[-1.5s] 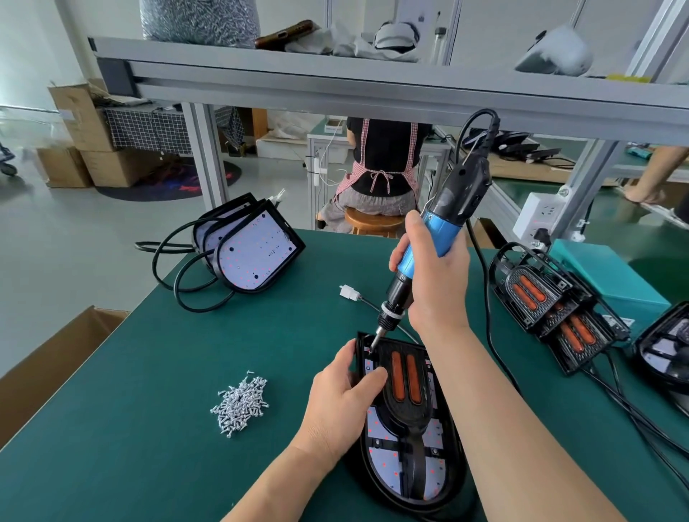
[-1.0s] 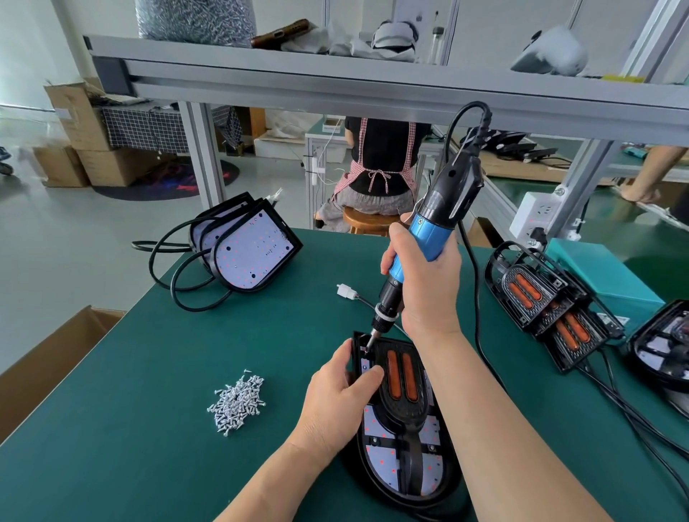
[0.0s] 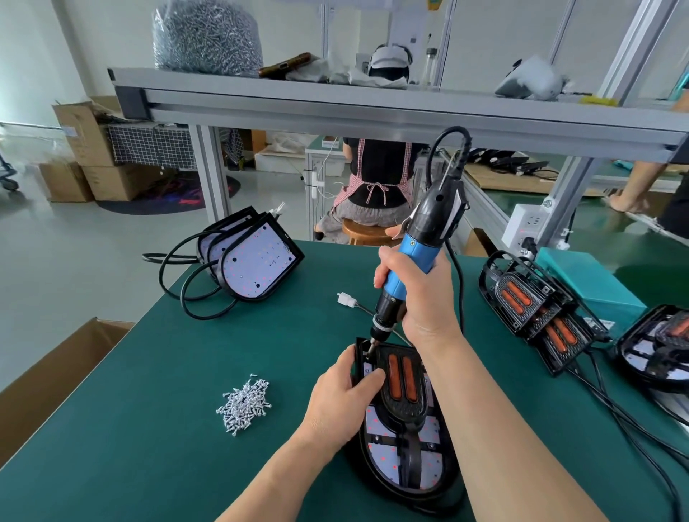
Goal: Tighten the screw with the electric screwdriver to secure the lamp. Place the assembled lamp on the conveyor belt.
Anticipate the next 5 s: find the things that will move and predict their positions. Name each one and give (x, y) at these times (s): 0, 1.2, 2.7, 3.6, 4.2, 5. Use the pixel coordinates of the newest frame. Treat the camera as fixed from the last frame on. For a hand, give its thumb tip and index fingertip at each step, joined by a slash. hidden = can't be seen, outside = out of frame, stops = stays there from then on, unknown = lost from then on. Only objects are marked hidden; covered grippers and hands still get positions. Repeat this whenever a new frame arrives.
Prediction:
blue and black electric screwdriver: (416, 254) (495, 334) (464, 357) stops
assembled black lamp with orange strips: (405, 420) (407, 426) (384, 406) (481, 393) hidden outside
left hand: (382, 368)/(382, 352) (381, 371)/(389, 357) (344, 352)/(344, 329) (366, 367)/(378, 355) (461, 390)/(440, 348) (470, 378)/(453, 339)
right hand: (381, 250)/(391, 252) (470, 310)/(489, 317) (448, 385)/(443, 377) (469, 387)/(457, 359) outside outside

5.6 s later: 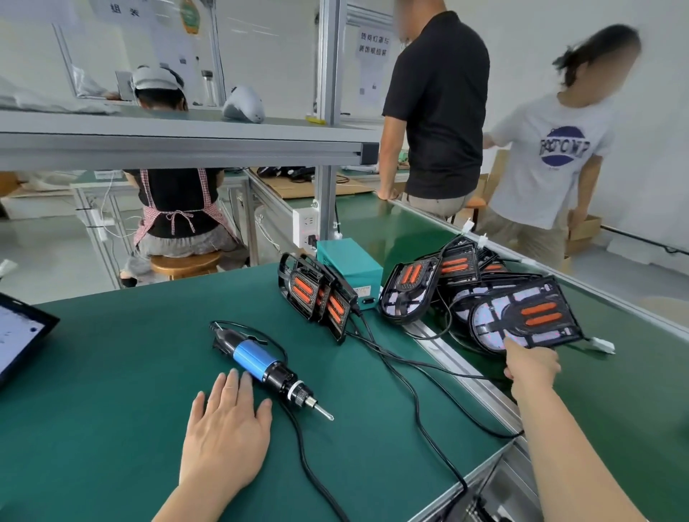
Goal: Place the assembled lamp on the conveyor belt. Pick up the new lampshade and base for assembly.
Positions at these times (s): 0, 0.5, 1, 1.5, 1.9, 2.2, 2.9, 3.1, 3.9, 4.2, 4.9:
assembled black lamp with orange strips: (526, 316) (425, 345) (425, 345) hidden hidden hidden hidden hidden hidden hidden hidden
black lamp base with white LED board: (15, 334) (15, 334) (15, 334) (15, 334) (15, 334) (15, 334) outside outside (74, 347) (135, 364) (182, 375)
black lamp base with white LED board: outside outside outside outside outside outside outside outside outside (46, 337) (58, 363)
black lamp base with white LED board: outside outside outside outside outside outside outside outside outside (8, 334) outside
left hand: (262, 392)/(241, 361) (263, 392)/(240, 363) (218, 397)/(235, 381) (212, 389)/(224, 374) (103, 363)/(75, 356) outside outside outside (2, 373)/outside (55, 376)/(47, 381) (180, 398)/(161, 389)
right hand: (505, 339)/(533, 355) (433, 317)/(453, 293) (215, 368)/(210, 358) (215, 370)/(205, 368) (218, 372)/(205, 368) (216, 374)/(199, 367) (206, 381)/(196, 376) (206, 382)/(196, 377) (208, 382)/(197, 375) (191, 383)/(189, 370) (198, 397)/(199, 356)

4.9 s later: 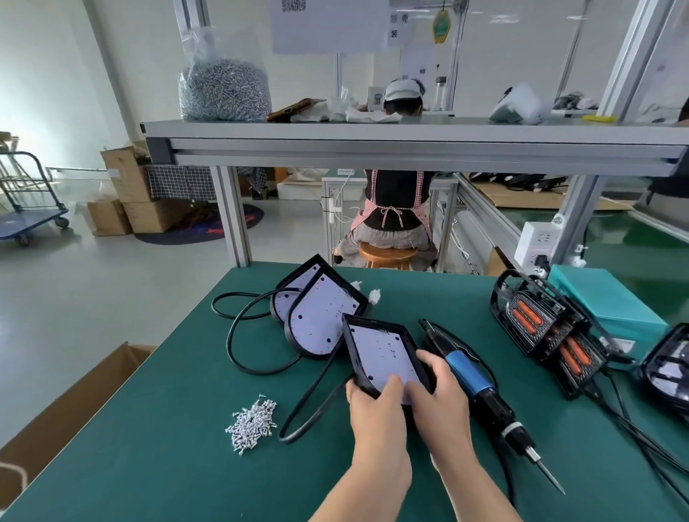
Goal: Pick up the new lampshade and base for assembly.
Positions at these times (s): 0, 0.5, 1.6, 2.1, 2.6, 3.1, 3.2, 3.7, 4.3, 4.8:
black lamp base with white LED board: (385, 357) (397, 357) (400, 393) (399, 410) (399, 410) (399, 410) (399, 409) (399, 409) (398, 409) (398, 418)
black lampshade frame with orange strips: (575, 356) (575, 356) (575, 356) (575, 356) (582, 356) (647, 358) (638, 352) (614, 365) (647, 352) (418, 370)
black lampshade frame with orange strips: (552, 338) (552, 338) (552, 338) (552, 338) (552, 338) (594, 358) (594, 356) (576, 358) (563, 413) (563, 413)
left hand: (400, 383)/(384, 367) (323, 354)/(329, 348) (359, 372)/(352, 366) (362, 383)/(354, 352) (361, 374)/(355, 354) (358, 374)/(352, 355) (359, 374)/(353, 354) (360, 373)/(355, 355) (360, 373)/(356, 357) (352, 369)/(363, 361)
right hand: (408, 387)/(413, 350) (432, 390)/(429, 349) (432, 418)/(424, 381) (512, 346)/(518, 329) (590, 367)/(589, 385) (682, 359)/(677, 372) (664, 357)/(669, 362) (624, 390)/(632, 386) (659, 380)/(674, 371) (449, 313)/(438, 315)

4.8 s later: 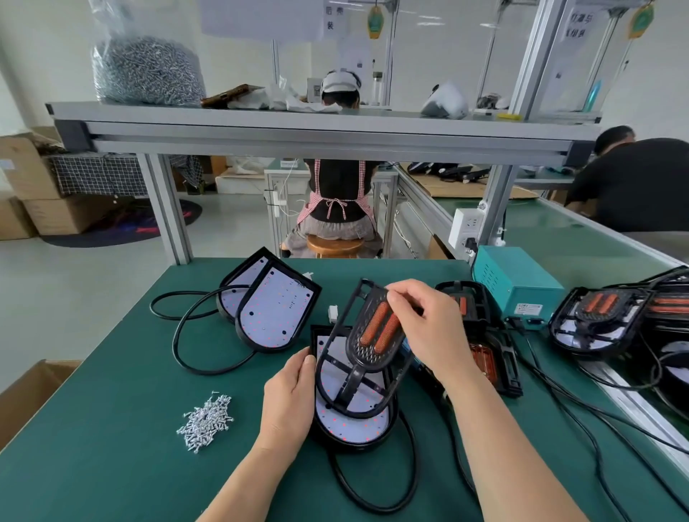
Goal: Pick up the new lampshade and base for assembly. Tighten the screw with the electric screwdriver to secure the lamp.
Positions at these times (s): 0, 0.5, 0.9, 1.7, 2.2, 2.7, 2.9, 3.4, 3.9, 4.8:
blue and black electric screwdriver: (418, 350) (418, 350) (418, 350) (418, 350) (412, 348) (439, 322) (456, 327) (511, 334) (516, 339) (514, 342)
black lampshade frame with orange strips: (369, 347) (355, 367) (353, 374) (358, 376) stops
left hand: (306, 354)/(317, 346) (308, 355)/(326, 350) (321, 360)/(314, 344) (221, 386)/(230, 383) (212, 399)/(229, 391) (261, 372)/(263, 376) (310, 364)/(311, 354) (358, 409)/(363, 400) (366, 413)/(366, 404) (374, 409)/(370, 403)
right hand: (394, 292)/(384, 294) (352, 316)/(348, 328) (353, 331)/(345, 314) (391, 350)/(386, 343) (401, 359)/(424, 342) (423, 326)/(437, 310) (429, 312)/(435, 320) (491, 292)/(488, 300) (494, 297)/(490, 306) (490, 303)/(493, 308)

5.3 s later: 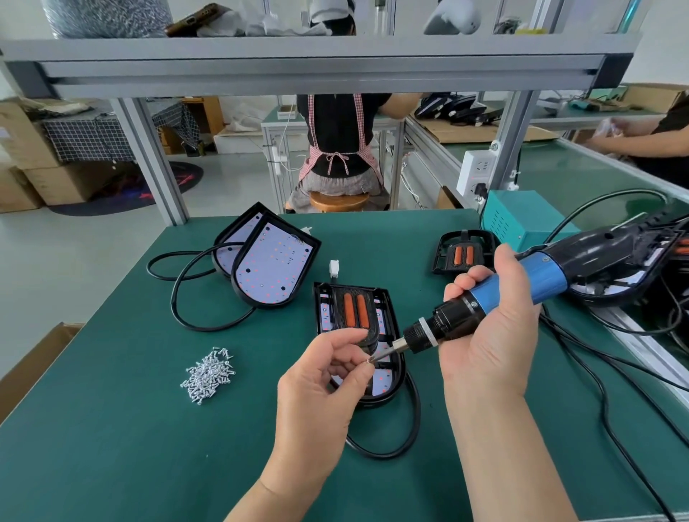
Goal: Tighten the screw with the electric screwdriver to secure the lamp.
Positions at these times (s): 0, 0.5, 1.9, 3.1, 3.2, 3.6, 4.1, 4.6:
blue and black electric screwdriver: (517, 286) (510, 296) (465, 256) (451, 259) (449, 257) (435, 257) (475, 262) (464, 299)
black lamp base with white LED board: (360, 341) (360, 341) (361, 361) stops
small silver screw: (368, 361) (363, 364) (390, 362) (386, 366) (386, 367) hidden hidden hidden
left hand: (368, 367)/(369, 332) (366, 364)/(365, 323) (355, 341)/(325, 319) (355, 339)/(333, 316) (355, 338)/(332, 315) (355, 338)/(333, 314) (354, 338)/(336, 320) (339, 330)/(317, 324)
right hand: (491, 248)/(498, 255) (489, 258)/(492, 266) (436, 234)/(446, 240) (417, 244)/(429, 242) (414, 245)/(427, 242) (398, 254)/(413, 255) (449, 240)/(451, 234) (474, 264)/(448, 270)

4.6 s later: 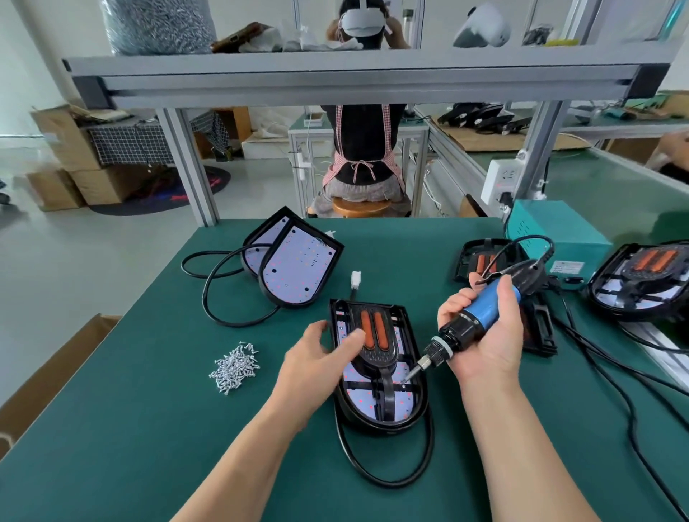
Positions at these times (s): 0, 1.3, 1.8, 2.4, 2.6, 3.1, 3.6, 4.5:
blue and black electric screwdriver: (487, 307) (483, 311) (494, 310) (500, 313) (497, 316) (492, 314) stops
small silver screw: hidden hidden (412, 373) (411, 359) (413, 354) hidden hidden hidden
left hand: (361, 331)/(339, 325) (320, 304)/(323, 319) (396, 364)/(406, 362) (399, 363)/(405, 361) (401, 358)/(416, 365) (398, 371)/(416, 325) (401, 387)/(415, 335) (398, 361)/(418, 336)
right hand: (498, 273)/(471, 277) (491, 276)/(469, 279) (510, 276)/(483, 277) (511, 280)/(490, 285) (509, 281)/(485, 286) (493, 282)/(477, 287) stops

